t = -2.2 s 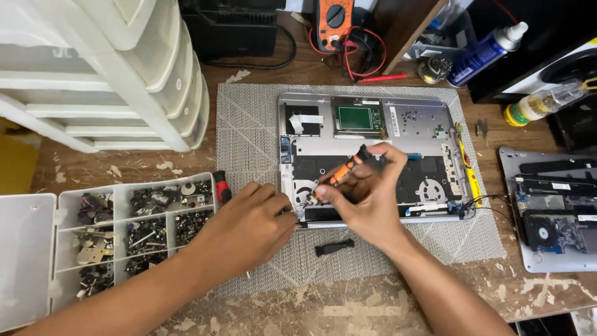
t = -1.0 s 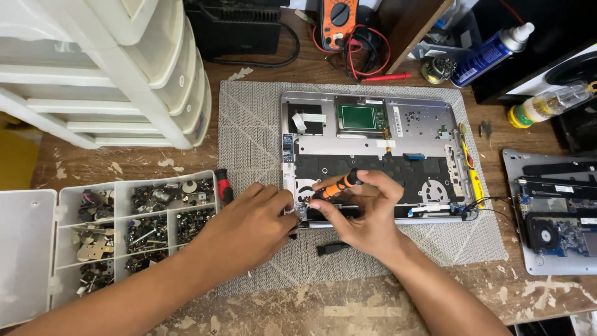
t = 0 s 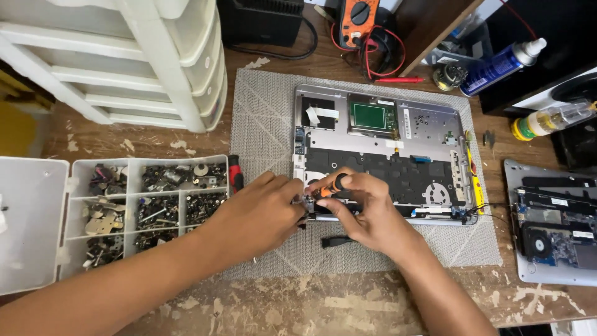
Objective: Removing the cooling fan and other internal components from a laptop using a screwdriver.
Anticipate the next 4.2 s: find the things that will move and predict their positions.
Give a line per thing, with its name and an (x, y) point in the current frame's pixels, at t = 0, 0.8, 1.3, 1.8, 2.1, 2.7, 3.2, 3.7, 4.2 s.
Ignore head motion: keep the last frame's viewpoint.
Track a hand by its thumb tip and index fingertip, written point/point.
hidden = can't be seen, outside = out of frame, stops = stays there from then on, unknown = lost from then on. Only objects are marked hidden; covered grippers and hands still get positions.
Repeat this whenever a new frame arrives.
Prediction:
orange and black screwdriver: (329, 189) (357, 178) (349, 173) (341, 175) (342, 177) (366, 157) (366, 163) (364, 163) (337, 149)
left hand: (289, 224)/(294, 216) (295, 230)/(296, 216) (292, 216)/(303, 202) (295, 220)/(299, 206) (293, 221)/(298, 211) (296, 223)/(300, 209) (280, 219)/(299, 211) (269, 221)/(299, 211) (319, 227)/(298, 199)
right hand: (324, 201)/(341, 176) (333, 196)/(383, 166) (345, 194)/(363, 163) (337, 196)/(337, 179) (335, 195)/(336, 178) (352, 173)/(397, 126) (345, 178)/(390, 132) (342, 178)/(385, 134) (318, 170)/(325, 149)

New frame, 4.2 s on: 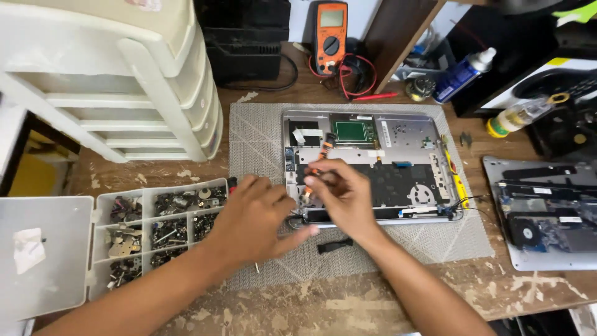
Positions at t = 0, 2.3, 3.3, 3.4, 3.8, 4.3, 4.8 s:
orange and black screwdriver: (319, 163) (271, 170) stops
small black plastic strip: (335, 245) (335, 245) hidden hidden hidden (334, 247) (335, 200)
left hand: (311, 234)/(292, 212) (500, 327)/(505, 317) unknown
right hand: (307, 184)/(311, 165) outside (324, 313)/(301, 304) (340, 280)/(325, 270) (328, 205)/(342, 198) (337, 254)/(334, 255) (324, 212)/(320, 205)

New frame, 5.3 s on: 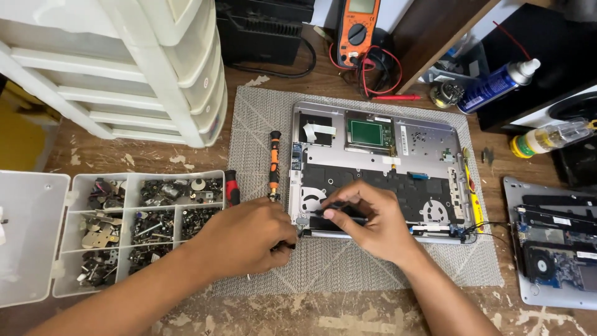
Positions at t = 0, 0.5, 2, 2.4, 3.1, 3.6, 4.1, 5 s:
small black plastic strip: (338, 207) (331, 225) (237, 177) stops
long silver screw: hidden hidden hidden hidden (205, 233) (223, 220) (218, 220) hidden
left hand: (286, 245)/(282, 254) (284, 242)/(278, 255) (178, 198)/(190, 189) (169, 191)/(185, 188) (165, 197)/(185, 191) (194, 233)/(202, 213) (178, 218)/(205, 221) (186, 221)/(197, 206)
right hand: (327, 214)/(329, 207) (327, 221)/(328, 224) (235, 234)/(228, 232) (203, 263)/(205, 258) (215, 250)/(210, 237) (228, 234)/(227, 222) (228, 227)/(224, 222) (302, 164)/(302, 156)

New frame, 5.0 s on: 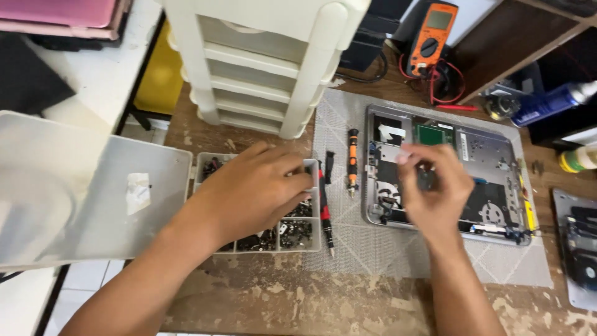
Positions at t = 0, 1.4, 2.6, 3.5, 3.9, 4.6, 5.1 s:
orange and black screwdriver: (353, 161) (397, 160) (343, 222) (343, 222) (345, 222) (332, 222) (365, 186)
left hand: (306, 198)/(310, 187) (291, 215)/(303, 214) (283, 197)/(302, 193) (376, 155)/(382, 164) (310, 183)/(326, 178) (311, 197)/(320, 204) (318, 190)/(337, 189)
right hand: (402, 158)/(403, 151) (372, 187)/(382, 157) (324, 231)/(332, 217) (331, 231)/(330, 217) (330, 230)/(330, 212) (316, 234)/(321, 218) (365, 192)/(364, 179)

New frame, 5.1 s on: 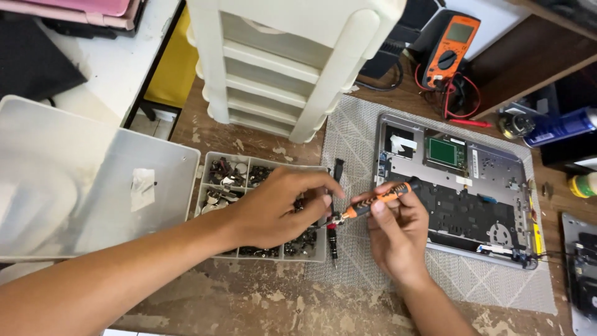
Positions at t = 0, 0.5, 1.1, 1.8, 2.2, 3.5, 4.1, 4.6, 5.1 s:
orange and black screwdriver: (375, 200) (382, 194) (383, 195) (381, 196) (386, 194) (343, 189) (330, 200) (383, 174) (379, 177)
left hand: (328, 201)/(347, 200) (325, 223)/(360, 203) (324, 227)/(356, 201) (317, 218)/(326, 221) (308, 212)/(316, 217) (297, 226)/(280, 233) (296, 221)/(283, 226) (307, 207)/(330, 189) (330, 217)/(345, 191)
right hand: (374, 206)/(374, 193) (385, 195)/(382, 185) (385, 195)/(384, 184) (380, 197)/(383, 188) (385, 196)/(389, 187) (331, 201)/(332, 187) (321, 209)/(324, 199) (381, 175)/(381, 164) (383, 178)/(378, 168)

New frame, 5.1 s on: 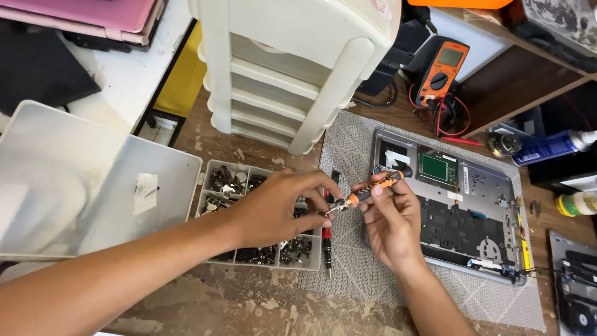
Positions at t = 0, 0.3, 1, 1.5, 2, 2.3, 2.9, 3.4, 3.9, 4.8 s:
orange and black screwdriver: (373, 189) (372, 188) (373, 188) (378, 193) (380, 204) (375, 207) (372, 214) (366, 220) (359, 222) (350, 221)
left hand: (326, 224)/(341, 200) (327, 224)/(340, 198) (323, 211)/(331, 205) (309, 211)/(304, 212) (294, 231)/(294, 227) (302, 238)/(282, 228) (302, 229)/(296, 218) (297, 226)/(274, 231) (295, 225)/(274, 226) (287, 218)/(275, 230)
right hand: (377, 189)/(373, 179) (377, 187)/(373, 178) (375, 188)/(373, 179) (371, 193)/(375, 186) (371, 205)/(377, 198) (368, 209)/(374, 202) (361, 217)/(370, 208) (350, 223)/(360, 212) (342, 225)/(350, 214) (335, 227)/(342, 214)

